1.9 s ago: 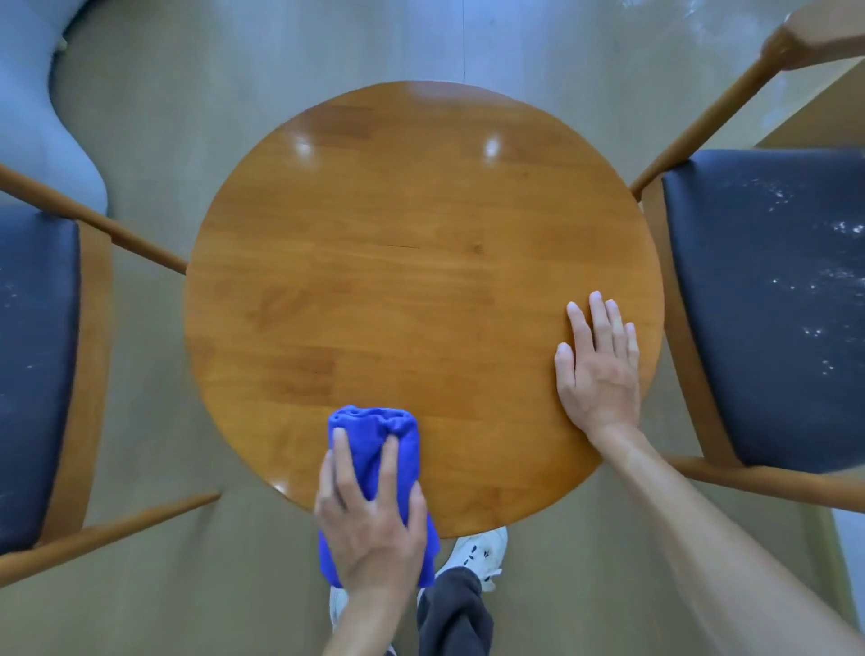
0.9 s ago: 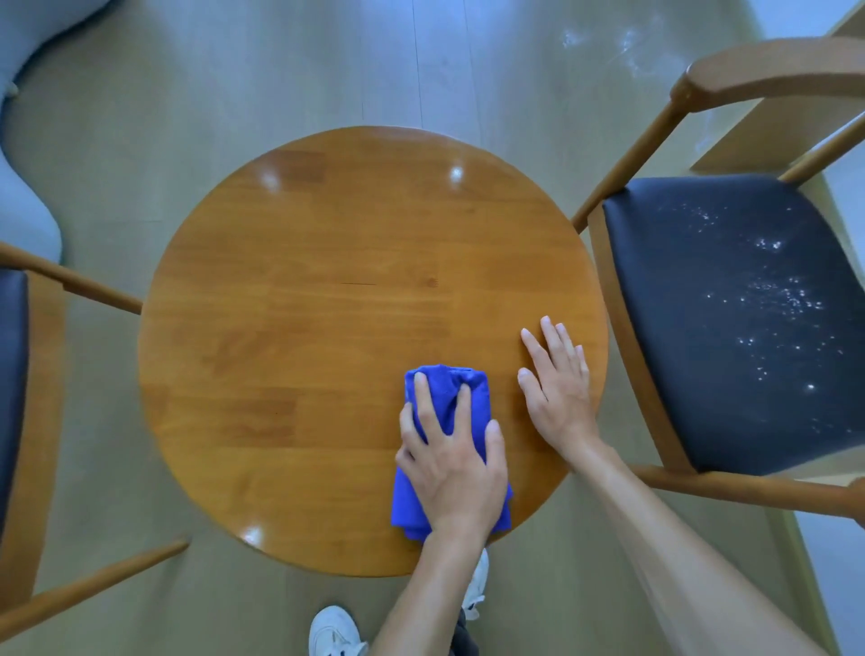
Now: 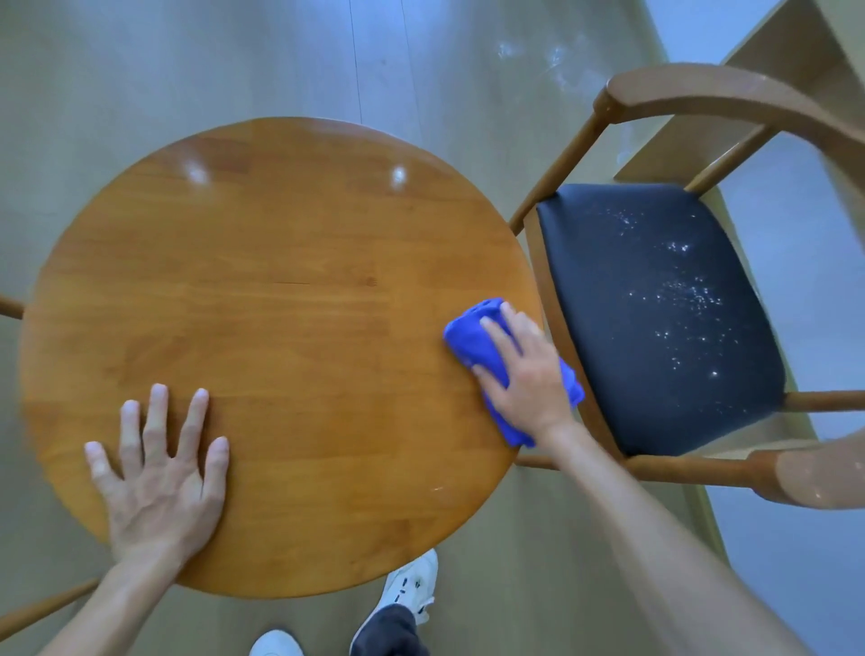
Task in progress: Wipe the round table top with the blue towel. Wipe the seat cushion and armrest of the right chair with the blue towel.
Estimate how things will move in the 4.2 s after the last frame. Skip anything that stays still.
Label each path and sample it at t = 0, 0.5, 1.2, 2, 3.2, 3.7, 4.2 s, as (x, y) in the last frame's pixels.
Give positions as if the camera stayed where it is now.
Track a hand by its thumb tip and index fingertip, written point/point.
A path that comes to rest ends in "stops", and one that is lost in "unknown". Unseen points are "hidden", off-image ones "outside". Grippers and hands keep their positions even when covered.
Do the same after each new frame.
blue towel: (510, 371) (320, 471) (438, 192) (473, 452) outside outside outside
left hand: (217, 436)/(194, 397) (227, 440)/(214, 397) (259, 373)/(239, 331) (281, 372)/(265, 332) outside outside outside
right hand: (480, 364)/(491, 323) (268, 502)/(267, 434) (406, 168)/(438, 142) (460, 424)/(463, 384) outside outside outside

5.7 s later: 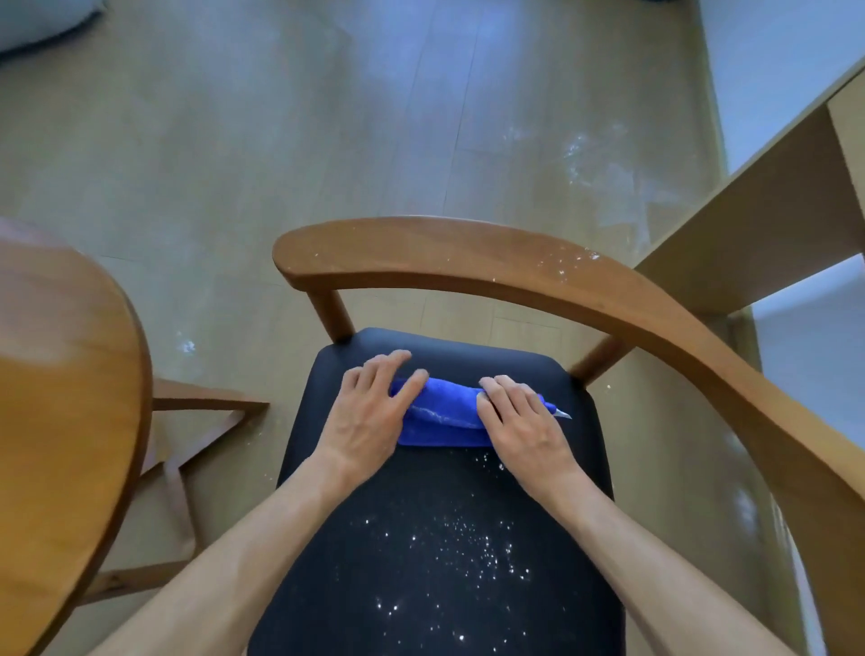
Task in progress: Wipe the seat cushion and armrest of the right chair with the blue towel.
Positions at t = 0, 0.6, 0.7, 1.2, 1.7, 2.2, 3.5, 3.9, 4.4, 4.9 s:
blue towel: (457, 414) (452, 431) (447, 430) (432, 513) (511, 377) (422, 573) (377, 652) (548, 400) (552, 520) outside
left hand: (384, 421)/(407, 383) (341, 437)/(363, 414) (324, 440)/(334, 410) (331, 458)/(332, 420) (333, 458)/(335, 420) (326, 466)/(332, 421) (289, 465)/(311, 419) (396, 502)/(395, 427) (397, 500)/(397, 424) (360, 588)/(370, 509)
right hand: (507, 410)/(488, 398) (469, 449)/(438, 423) (452, 458)/(436, 422) (447, 552)/(418, 502) (507, 396)/(507, 354) (444, 574)/(406, 555) outside (556, 432)/(549, 386) (574, 536)/(538, 494) outside

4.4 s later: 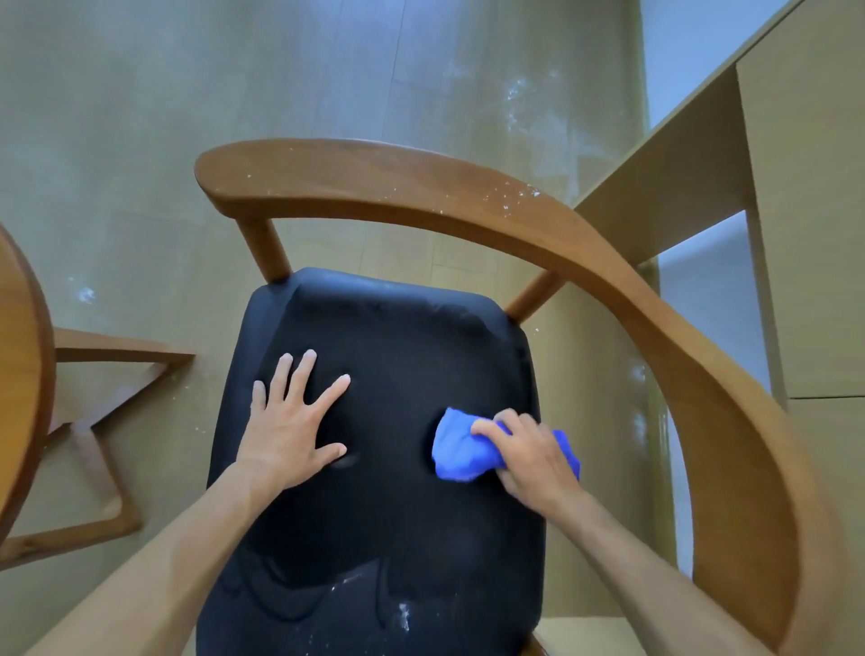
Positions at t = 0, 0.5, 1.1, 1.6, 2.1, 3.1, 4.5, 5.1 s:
blue towel: (489, 446) (413, 603) outside outside (400, 626) (340, 482) outside outside
left hand: (347, 440)/(345, 369) (314, 521)/(320, 449) (262, 526)/(301, 481) (260, 525)/(299, 481) (260, 523)/(297, 479) (185, 489)/(222, 440) (270, 611)/(284, 546) outside
right hand: (507, 458)/(478, 425) outside/(395, 618) outside outside (419, 628)/(381, 636) (350, 508)/(334, 467) outside/(481, 619) outside

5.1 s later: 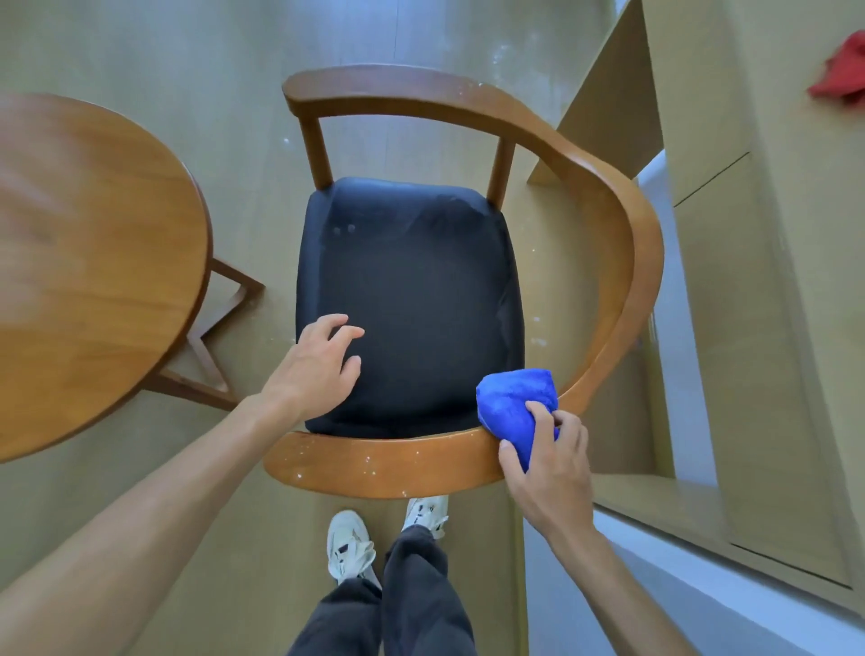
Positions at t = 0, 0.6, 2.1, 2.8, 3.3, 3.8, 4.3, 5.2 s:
blue towel: (519, 413) (408, 467) (289, 468) (355, 466) (475, 462) (458, 448) (533, 419) (638, 254)
left hand: (356, 352)/(359, 325) (459, 470)/(440, 424) (295, 439)/(287, 409) (363, 439)/(355, 411) (503, 450)/(495, 426) (361, 429)/(344, 398) (372, 428)/(356, 391) (359, 416)/(349, 376)
right hand: (508, 448)/(532, 415) (545, 414)/(537, 401) (495, 404)/(496, 379) (499, 402)/(498, 374) (519, 393)/(512, 370) (413, 460)/(430, 420) (494, 429)/(500, 403) (609, 264)/(618, 234)

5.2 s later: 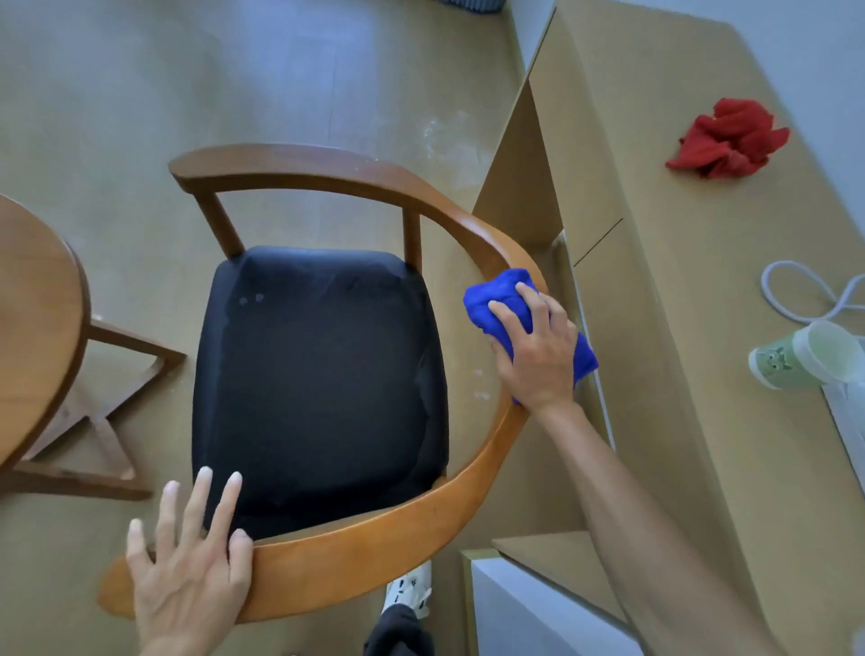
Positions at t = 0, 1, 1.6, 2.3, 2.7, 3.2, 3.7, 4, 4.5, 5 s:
blue towel: (523, 325) (514, 279) (488, 253) (427, 207) (304, 168) (366, 176) (184, 164) (327, 164) (197, 160) (357, 176)
left hand: (226, 532)/(223, 480) (481, 482)/(457, 447) (469, 246)/(454, 205) (475, 213)/(456, 203) (344, 169)/(323, 153) (405, 185)/(386, 169) (226, 158)/(195, 161) (371, 173)/(349, 161) (242, 154)/(209, 155) (387, 192)/(372, 171)
right hand: (497, 336)/(502, 307) (479, 269)/(490, 244) (445, 249)/(453, 204) (508, 245)/(517, 262) (454, 226)/(474, 224) (426, 234)/(450, 215) (413, 226)/(437, 205) (419, 232)/(444, 210) (411, 218)/(446, 203) (416, 221)/(451, 191)

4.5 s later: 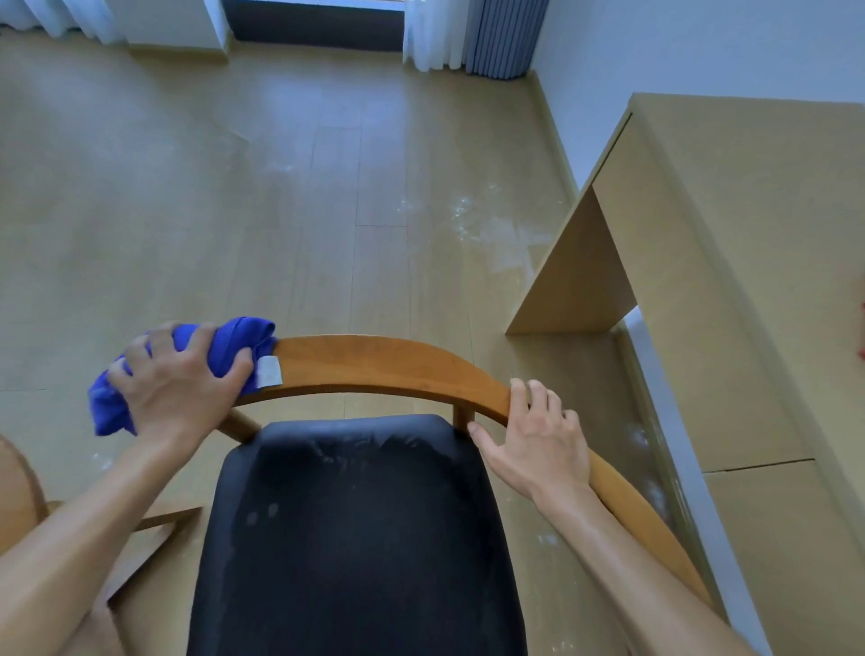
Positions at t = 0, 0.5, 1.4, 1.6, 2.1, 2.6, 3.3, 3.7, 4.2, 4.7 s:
blue towel: (186, 368) (396, 355) (333, 354) (170, 377) (455, 363) (197, 370) (456, 369) (467, 376) (689, 600) (698, 621)
left hand: (244, 353)/(206, 348) (438, 375)/(416, 343) (376, 371)/(355, 343) (225, 363)/(190, 357) (504, 394)/(482, 374) (258, 352)/(226, 350) (399, 333)/(398, 292) (321, 368)/(312, 324) (496, 410)/(473, 355) (586, 454)/(581, 412)
right hand: (473, 419)/(517, 380) (480, 422)/(525, 365) (480, 432)/(520, 369) (473, 430)/(515, 368) (487, 440)/(528, 408) (483, 431)/(522, 373) (521, 390)/(537, 330) (415, 378)/(439, 338) (625, 619)/(668, 559) (642, 635)/(684, 578)

